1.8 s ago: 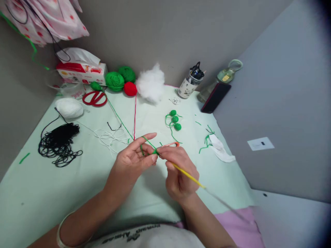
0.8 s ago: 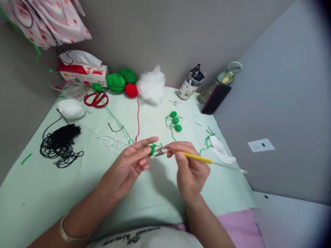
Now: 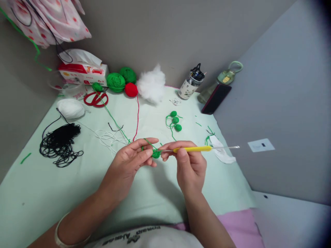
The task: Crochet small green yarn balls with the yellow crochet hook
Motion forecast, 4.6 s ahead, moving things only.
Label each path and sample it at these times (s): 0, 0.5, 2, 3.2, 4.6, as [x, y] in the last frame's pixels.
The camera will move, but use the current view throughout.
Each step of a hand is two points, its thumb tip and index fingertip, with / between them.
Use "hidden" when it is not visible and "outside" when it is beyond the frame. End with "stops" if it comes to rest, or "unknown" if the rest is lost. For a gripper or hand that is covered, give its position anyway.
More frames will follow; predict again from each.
yellow crochet hook: [193, 149] [189, 176] [189, 161] [195, 149] [190, 166]
left hand: [156, 148]/[158, 142] [158, 151]/[157, 139] [156, 147]/[158, 139] [157, 149]/[159, 147] [163, 153]/[163, 141]
right hand: [179, 148]/[169, 148] [168, 163]/[159, 157] [169, 153]/[162, 148] [182, 145]/[173, 144] [170, 156]/[163, 152]

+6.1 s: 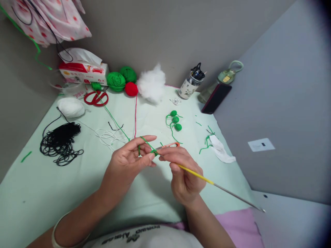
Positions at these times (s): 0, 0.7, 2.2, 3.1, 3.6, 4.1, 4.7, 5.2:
yellow crochet hook: [195, 174] [191, 151] [193, 179] [181, 181] [187, 151] [190, 150] [193, 148] [178, 179]
right hand: [171, 164]/[162, 159] [176, 150]/[167, 150] [172, 166]/[163, 160] [167, 162]/[159, 155] [172, 150]/[163, 148] [177, 148]/[169, 148] [180, 148]/[170, 148] [166, 159]/[157, 154]

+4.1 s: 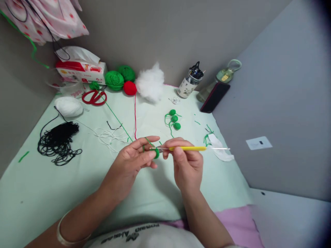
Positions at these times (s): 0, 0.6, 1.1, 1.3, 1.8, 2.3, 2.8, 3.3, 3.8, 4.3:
yellow crochet hook: [188, 148] [191, 146] [177, 177] [189, 149] [193, 151] [189, 146] [188, 145] [195, 150] [193, 151] [191, 151]
small green crochet piece: [156, 153] [155, 152] [154, 152] [155, 151] [151, 147] [153, 151] [156, 153] [154, 152] [155, 153] [156, 154]
left hand: [158, 148]/[158, 138] [155, 149]/[157, 140] [155, 147]/[157, 136] [156, 147]/[157, 136] [154, 146]/[156, 137] [156, 148]/[156, 138] [159, 152]/[160, 144] [157, 148]/[157, 145] [158, 149]/[155, 150] [158, 150]/[159, 146]
right hand: [176, 146]/[167, 146] [179, 146]/[169, 146] [165, 157]/[155, 152] [175, 147]/[167, 147] [175, 149]/[167, 146] [177, 145]/[168, 145] [177, 144]/[169, 145] [182, 147]/[173, 148] [179, 148]/[170, 149] [175, 149]/[168, 149]

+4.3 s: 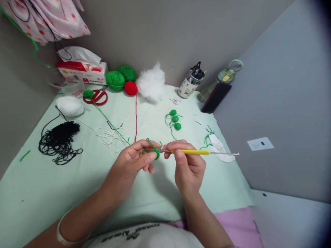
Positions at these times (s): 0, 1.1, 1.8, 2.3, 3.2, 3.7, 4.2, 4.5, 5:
yellow crochet hook: [191, 152] [187, 144] [194, 169] [187, 172] [183, 164] [186, 149] [188, 144] [192, 144] [198, 166]
left hand: [159, 150]/[160, 146] [157, 150]/[158, 138] [156, 153]/[153, 138] [157, 151]/[153, 133] [160, 151]/[159, 136] [160, 151]/[161, 141] [158, 149]/[161, 142] [157, 149]/[160, 142] [153, 155]/[160, 147]
right hand: [176, 150]/[168, 150] [179, 143]/[170, 145] [172, 163]/[163, 156] [165, 160]/[157, 154] [164, 154]/[157, 149] [171, 148]/[165, 146] [179, 143]/[171, 147] [183, 143]/[174, 147] [176, 160]/[167, 157]

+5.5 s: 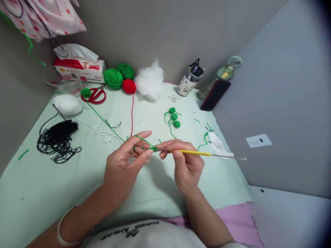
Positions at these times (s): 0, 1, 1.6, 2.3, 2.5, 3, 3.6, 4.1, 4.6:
yellow crochet hook: [192, 152] [172, 181] [194, 153] [196, 155] [193, 156] [192, 168] [192, 163] [186, 152] [190, 148]
small green crochet piece: [154, 149] [153, 146] [151, 151] [152, 149] [154, 147] [155, 152] [147, 149] [154, 153] [151, 149]
left hand: [153, 150]/[151, 136] [155, 144]/[152, 130] [152, 152]/[153, 132] [148, 152]/[157, 141] [155, 149]/[154, 133] [158, 147]/[158, 132] [145, 154]/[150, 135] [157, 151]/[159, 138] [154, 145]/[155, 134]
right hand: [175, 149]/[165, 149] [158, 159]/[151, 152] [180, 150]/[171, 150] [181, 152]/[173, 150] [175, 153]/[170, 149] [169, 158]/[165, 152] [174, 157]/[168, 153] [169, 150]/[163, 147] [175, 146]/[168, 144]

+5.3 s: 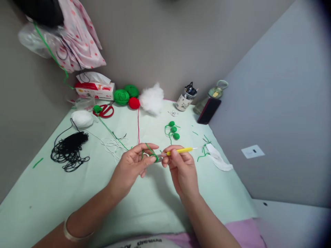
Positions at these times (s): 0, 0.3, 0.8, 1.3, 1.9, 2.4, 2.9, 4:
yellow crochet hook: [179, 151] [157, 152] [151, 144] [152, 146] [153, 147] [205, 203] [227, 228] [210, 210]
small green crochet piece: [155, 158] [144, 157] [139, 150] [139, 151] [139, 152] [181, 205] [187, 215] [181, 205]
left hand: [158, 156]/[158, 149] [147, 149]/[143, 155] [139, 144]/[142, 141] [143, 148]/[140, 148] [144, 149]/[140, 148] [188, 193]/[182, 192] [193, 215]/[187, 191] [186, 207]/[183, 187]
right hand: [170, 149]/[164, 151] [151, 153]/[147, 150] [146, 157]/[144, 154] [142, 160]/[141, 158] [155, 186]/[148, 183] [187, 197]/[180, 187] [206, 216]/[199, 218] [195, 202]/[185, 199]

